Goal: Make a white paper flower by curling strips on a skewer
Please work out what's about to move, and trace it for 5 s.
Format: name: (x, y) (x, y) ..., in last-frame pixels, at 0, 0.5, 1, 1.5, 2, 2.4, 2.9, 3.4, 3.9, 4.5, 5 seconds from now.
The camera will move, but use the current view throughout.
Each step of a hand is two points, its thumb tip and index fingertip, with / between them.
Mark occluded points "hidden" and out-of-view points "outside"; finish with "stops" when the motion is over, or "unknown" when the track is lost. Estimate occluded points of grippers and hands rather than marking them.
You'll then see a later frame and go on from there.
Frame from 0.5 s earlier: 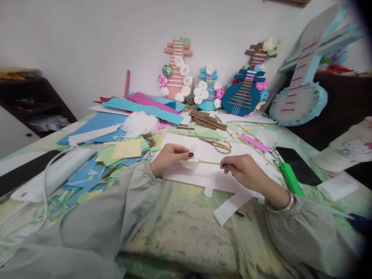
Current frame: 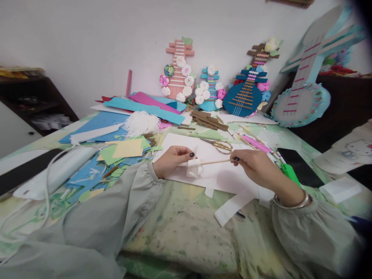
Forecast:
wooden skewer: (220, 161) (225, 145) (222, 149) (229, 154) (227, 152) (218, 149) (213, 157) (208, 159) (207, 154) (213, 161) (217, 164)
white paper flower: (195, 167) (202, 174) (203, 181) (204, 184) (208, 178) (207, 175) (210, 182) (209, 183) (207, 181) stops
left hand: (197, 155)/(195, 159) (204, 161)/(201, 165) (208, 166)/(203, 172) (209, 169)/(205, 174) (206, 166)/(205, 168) (206, 165)/(203, 166) (207, 175)/(206, 166) (210, 179)/(209, 168) (208, 169)/(206, 162) (205, 165)/(202, 165) (207, 167)/(205, 168)
right hand: (240, 160)/(233, 163) (218, 159)/(216, 154) (205, 168)/(206, 163) (207, 168)/(208, 164) (210, 163)/(214, 164) (208, 167)/(211, 164) (207, 170)/(208, 170) (207, 172)/(207, 172) (206, 169)/(207, 168) (222, 160)/(221, 164) (218, 165)/(204, 161)

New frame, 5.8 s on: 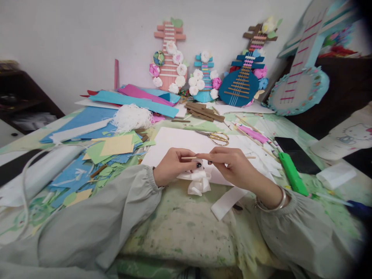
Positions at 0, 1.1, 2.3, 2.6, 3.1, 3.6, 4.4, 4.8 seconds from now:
right hand: (215, 160)/(196, 157) (213, 158)/(197, 156) (205, 160)/(209, 163) (204, 160)/(212, 165) (204, 161)/(211, 163) stops

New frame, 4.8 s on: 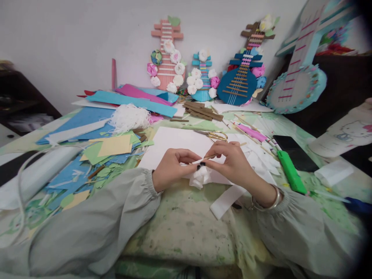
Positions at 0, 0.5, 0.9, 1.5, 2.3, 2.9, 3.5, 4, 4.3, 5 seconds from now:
wooden skewer: (212, 156) (212, 156) (212, 156) (213, 155) (219, 152) (223, 151) (221, 152) (222, 152) stops
white paper flower: (200, 174) (196, 171) (196, 171) (198, 165) (199, 155) stops
left hand: (203, 165)/(203, 162) (198, 161)/(201, 159) (199, 161)/(201, 160) (199, 162)/(197, 156) (196, 157)/(198, 159) (196, 160)/(194, 158) (197, 163)/(193, 163) (197, 161)/(194, 161) stops

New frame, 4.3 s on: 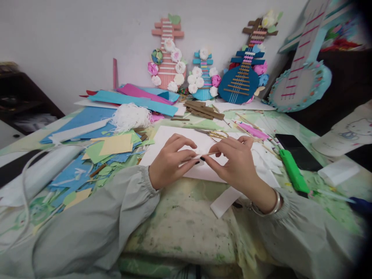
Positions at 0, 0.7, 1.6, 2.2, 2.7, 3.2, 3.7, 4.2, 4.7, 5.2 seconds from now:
wooden skewer: (222, 151) (224, 151) (224, 151) (224, 151) (226, 149) (227, 150) (227, 149) (228, 149) (232, 151) (235, 152)

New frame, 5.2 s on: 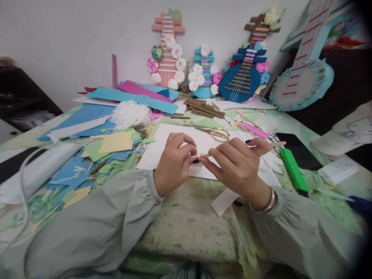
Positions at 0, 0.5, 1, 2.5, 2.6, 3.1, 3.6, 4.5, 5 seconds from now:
wooden skewer: (237, 150) (238, 150) (238, 151) (217, 149) (217, 149) (215, 149) (218, 144) (204, 168) (204, 167)
white paper flower: (196, 155) (196, 155) (195, 156) (195, 155) (195, 155) (196, 155) (190, 147) (196, 173) (198, 172)
left hand: (193, 154)/(197, 158) (193, 156)/(196, 157) (194, 157)/(196, 159) (200, 157)/(199, 150) (200, 157)/(199, 150) (199, 158)/(197, 151) (195, 150)/(188, 140) (208, 175)/(204, 166) (208, 173)/(205, 161)
right hand: (205, 159)/(213, 157) (205, 159)/(213, 157) (206, 160)/(212, 158) (208, 147)/(213, 157) (208, 147)/(213, 158) (208, 147)/(214, 158) (217, 142)/(220, 152) (205, 167)/(203, 165) (208, 167)/(202, 167)

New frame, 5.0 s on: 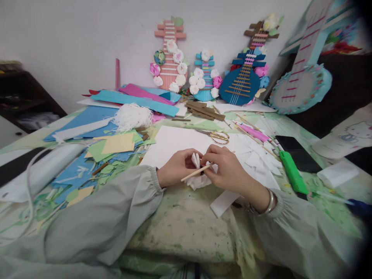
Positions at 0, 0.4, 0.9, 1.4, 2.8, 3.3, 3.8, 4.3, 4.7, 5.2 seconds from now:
wooden skewer: (203, 168) (205, 169) (208, 169) (206, 165) (218, 163) (221, 158) (220, 159) (219, 160) (219, 161) (216, 162)
white paper flower: (198, 174) (198, 173) (197, 172) (197, 172) (199, 172) (204, 167) (205, 174) (208, 175) (203, 174) (202, 177)
left hand: (207, 175)/(205, 163) (207, 170)/(204, 161) (205, 166)/(203, 159) (201, 162)/(203, 155) (199, 167)/(200, 166) (201, 170)/(207, 166) (201, 173)/(207, 175) (204, 172)/(210, 174) (205, 168)/(201, 158) (208, 167)/(199, 160)
right hand: (207, 168)/(202, 168) (209, 170)/(203, 170) (208, 172)/(204, 174) (207, 166)/(203, 158) (206, 160)/(210, 162) (209, 157)/(213, 156) (211, 158)/(213, 158) (208, 157)/(211, 158) (207, 158)/(210, 159) (206, 160)/(205, 157)

